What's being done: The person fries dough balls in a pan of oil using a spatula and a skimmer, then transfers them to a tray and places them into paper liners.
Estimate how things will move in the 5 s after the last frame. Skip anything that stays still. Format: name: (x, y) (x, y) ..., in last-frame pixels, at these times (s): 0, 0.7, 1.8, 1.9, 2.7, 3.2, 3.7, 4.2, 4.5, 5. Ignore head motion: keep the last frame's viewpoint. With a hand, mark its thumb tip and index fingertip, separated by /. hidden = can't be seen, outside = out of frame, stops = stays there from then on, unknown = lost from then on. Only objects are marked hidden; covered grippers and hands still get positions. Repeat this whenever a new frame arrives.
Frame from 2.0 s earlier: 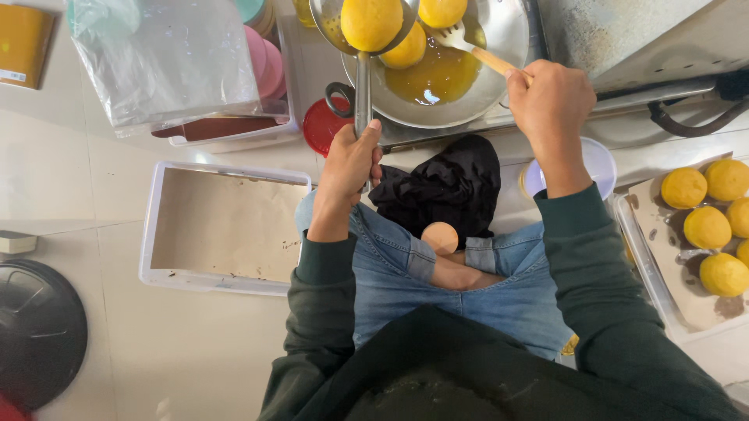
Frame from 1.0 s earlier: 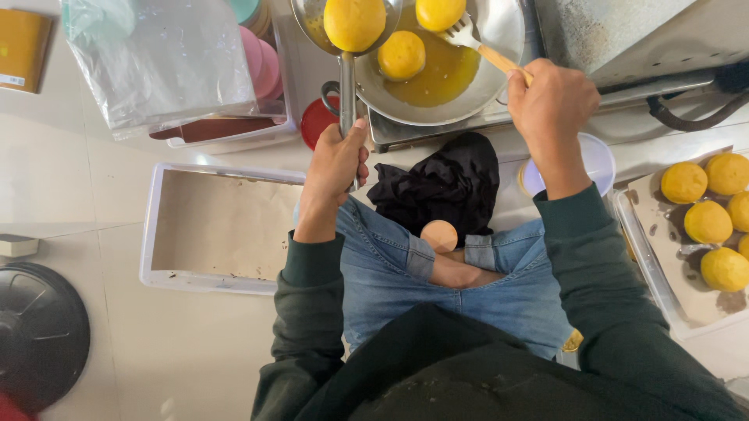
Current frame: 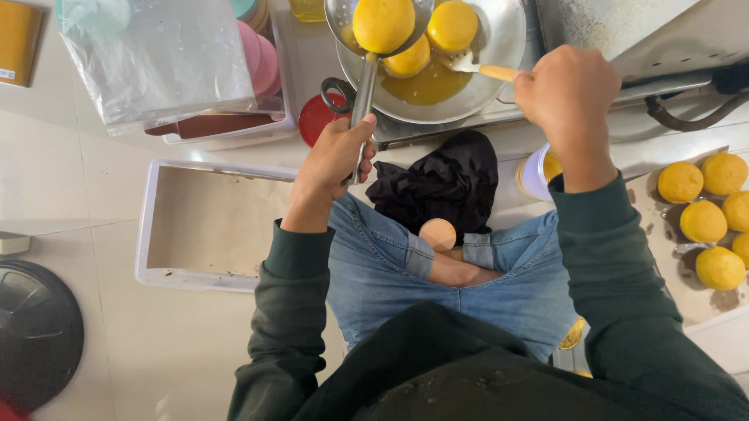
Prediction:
metal skimmer: (370, 64) (359, 64) (343, 61) (342, 62) (350, 69) (375, 73) (374, 76) (376, 82) (375, 78) (378, 76)
white slotted spatula with wooden handle: (489, 70) (482, 54) (467, 44) (468, 44) (500, 42) (492, 19) (492, 14) (532, 10) (503, 44) (486, 65)
fried yellow dough ball: (383, 22) (371, 21) (352, 20) (350, 20) (361, 30) (389, 36) (391, 40) (391, 51) (390, 47) (388, 43)
fried yellow dough ball: (453, 26) (437, 3) (414, 3) (414, 3) hidden hidden (407, 2) (402, 8) stops
left hand: (371, 115)/(371, 136) (363, 115)/(361, 135) (349, 114)/(346, 136) (348, 114)/(346, 135) (354, 119)/(353, 138) (374, 125)/(369, 145) (375, 130)/(367, 149) (375, 132)/(368, 151) (377, 128)/(371, 147) (381, 126)/(375, 146)
right hand: (529, 77)/(546, 98) (515, 76)/(526, 92) (504, 70)/(514, 78) (505, 69)/(516, 77) (545, 78)/(554, 85) (545, 50)/(558, 56) (548, 31)/(569, 41) (574, 48)/(597, 60) (548, 83)/(573, 109) (527, 109)/(546, 126)

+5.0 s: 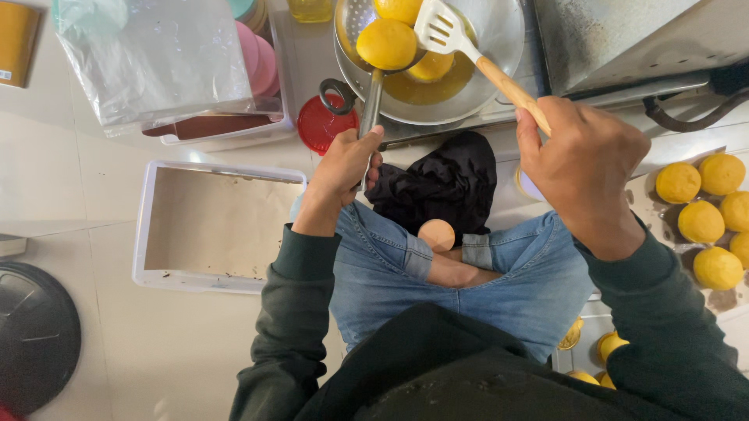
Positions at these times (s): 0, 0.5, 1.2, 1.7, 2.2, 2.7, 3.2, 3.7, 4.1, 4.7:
metal skimmer: (377, 77) (370, 77) (370, 72) (361, 68) (354, 58) (348, 55) (345, 56) (347, 55) stops
white slotted spatula with wooden handle: (486, 66) (530, 53) (487, 80) (489, 64) (461, 66) (450, 60) (458, 83) (456, 96) (473, 89) (487, 86)
fried yellow dough ball: (387, 44) (359, 41) (359, 33) (348, 26) (340, 17) (333, 14) (330, 16) (332, 14) stops
fried yellow dough ball: (398, 7) (393, 9) (396, 5) (388, 3) (383, 0) outside (375, 1) outside stops
fried yellow dough ball: (431, 61) (431, 61) (431, 61) (431, 61) (394, 36) (383, 39) (386, 69) (381, 76) (402, 61) (423, 50)
left hand: (380, 128)/(374, 147) (375, 127)/(369, 146) (374, 122)/(370, 142) (366, 118)/(365, 137) (361, 112)/(356, 136) (355, 109)/(350, 132) (353, 110)/(351, 135) (356, 110)/(355, 134) (357, 112)/(355, 136) (357, 114)/(357, 140)
right hand: (527, 110)/(546, 127) (572, 91)/(592, 113) (531, 82)/(560, 111) (527, 71)/(551, 92) (500, 71)/(522, 94) (493, 74)/(509, 83) (506, 97)/(516, 99) (509, 103)/(515, 108) (528, 101)/(532, 103) (543, 102)/(546, 108)

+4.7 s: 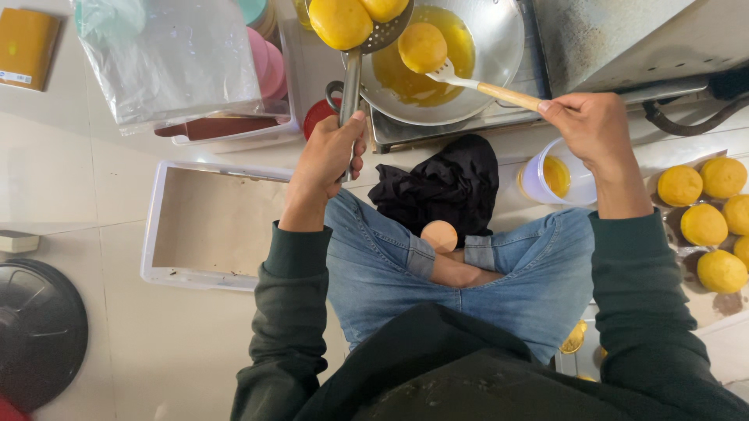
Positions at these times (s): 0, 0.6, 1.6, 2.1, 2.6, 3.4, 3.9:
metal skimmer: (353, 60) (352, 60) (354, 60) (352, 69) (279, 102) (148, 248) (167, 274)
white slotted spatula with wooden handle: (487, 88) (482, 94) (480, 97) (463, 98) (419, 106) (286, 196) (251, 197)
fried yellow dough ball: (341, 20) (339, 21) (342, 21) (336, 28) (263, 67) (109, 233) (136, 271)
fried yellow dough ball: (385, 6) (384, 5) (386, 7) (383, 15) (281, 89) (135, 195) (140, 233)
fried yellow dough ball: (423, 48) (417, 56) (419, 60) (400, 58) (337, 82) (204, 209) (190, 211)
left hand: (360, 112)/(360, 137) (360, 112)/(358, 136) (361, 114)/(360, 135) (359, 125)/(365, 144) (304, 159)/(304, 187) (197, 280)/(218, 287) (213, 295)/(232, 302)
right hand: (541, 103)/(544, 110) (536, 110)/(539, 111) (534, 112)/(539, 116) (508, 121)/(514, 124) (473, 125)/(479, 130) (328, 193)/(335, 190) (281, 192)/(291, 188)

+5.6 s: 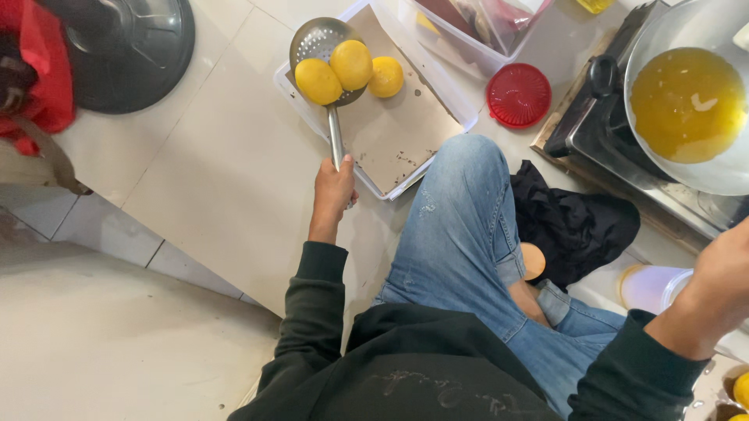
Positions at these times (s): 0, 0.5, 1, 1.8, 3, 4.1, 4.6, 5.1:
metal skimmer: (331, 105) (304, 107) (282, 97) (297, 96) (285, 92) (277, 92) (276, 95) (304, 90)
white slotted spatula with wooden handle: hidden hidden (692, 115) (411, 58) (385, 102) (348, 126) (378, 119) (426, 135)
fried yellow dough ball: (318, 81) (325, 100) (316, 102) (316, 102) (316, 102) (314, 93) (317, 91) (323, 89)
fried yellow dough ball: (351, 64) (350, 79) (345, 79) (345, 79) (350, 66) (357, 66) stops
left hand: (345, 158)/(348, 170) (329, 167)/(323, 173) (317, 158)/(310, 168) (329, 152)/(330, 165) (316, 155)/(320, 162) (306, 152)/(313, 160) (306, 153)/(313, 162) (329, 152)/(334, 161)

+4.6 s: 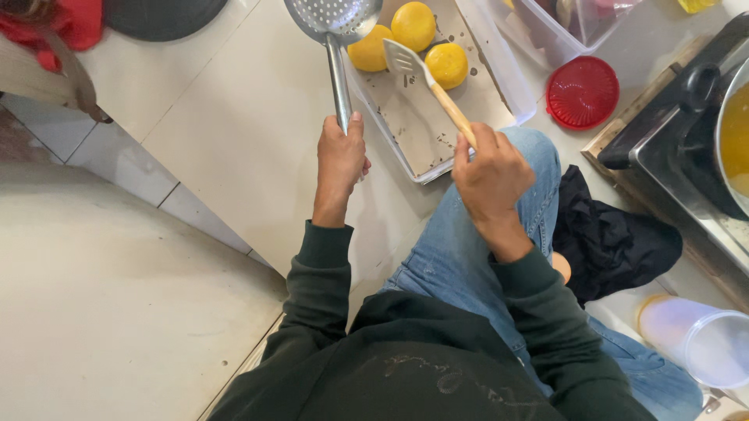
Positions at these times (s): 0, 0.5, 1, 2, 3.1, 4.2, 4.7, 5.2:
metal skimmer: (332, 44) (363, 44) (384, 45) (555, 48) outside (696, 347) (700, 351) (710, 358)
white slotted spatula with wooden handle: (439, 92) (485, 119) (502, 98) (654, 101) outside (685, 367) (679, 354) (687, 343)
fried yellow dough ball: (447, 66) (447, 66) (468, 39) stops
left hand: (353, 117)/(358, 128) (379, 120)/(380, 131) (396, 123)/(397, 135) (532, 152)/(512, 174) outside/(706, 252) (677, 388)/(635, 367) outside/(658, 371) outside
right hand: (463, 136)/(471, 128) (515, 162)/(526, 150) (529, 145)/(542, 135) (689, 204)/(695, 205) outside (677, 420)/(664, 415) (647, 391)/(664, 408) outside

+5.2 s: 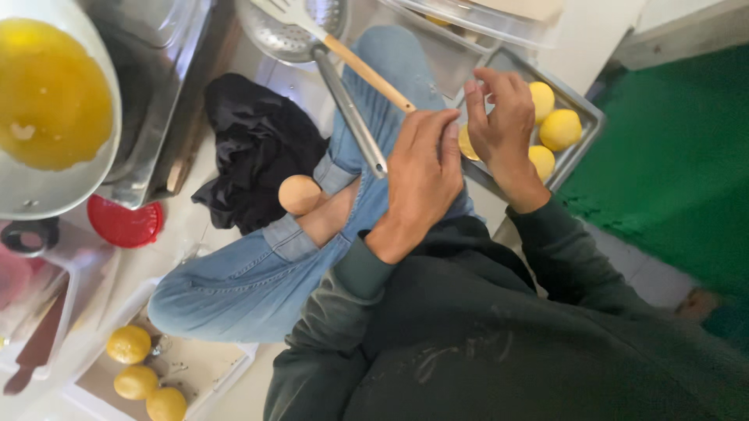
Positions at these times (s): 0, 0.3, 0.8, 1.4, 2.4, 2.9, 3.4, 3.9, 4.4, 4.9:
pale yellow raw dough ball on paper liner: (538, 101) (538, 101) (538, 101) (531, 104) (518, 105) (547, 76) (322, 68) outside outside outside
left hand: (451, 127)/(456, 115) (512, 127)/(518, 121) (508, 96)/(520, 76) (498, 99)/(506, 92) (493, 115)/(496, 108) (519, 94)/(516, 89) (303, 114)/(309, 98) (30, 260)/(37, 241) outside outside
right hand: (472, 84)/(473, 77) (549, 110)/(547, 107) (547, 130)/(547, 122) (542, 122)/(545, 113) (546, 119)/(550, 111) (595, 78)/(593, 74) (358, 58)/(358, 57) (4, 150)/(11, 146) outside outside

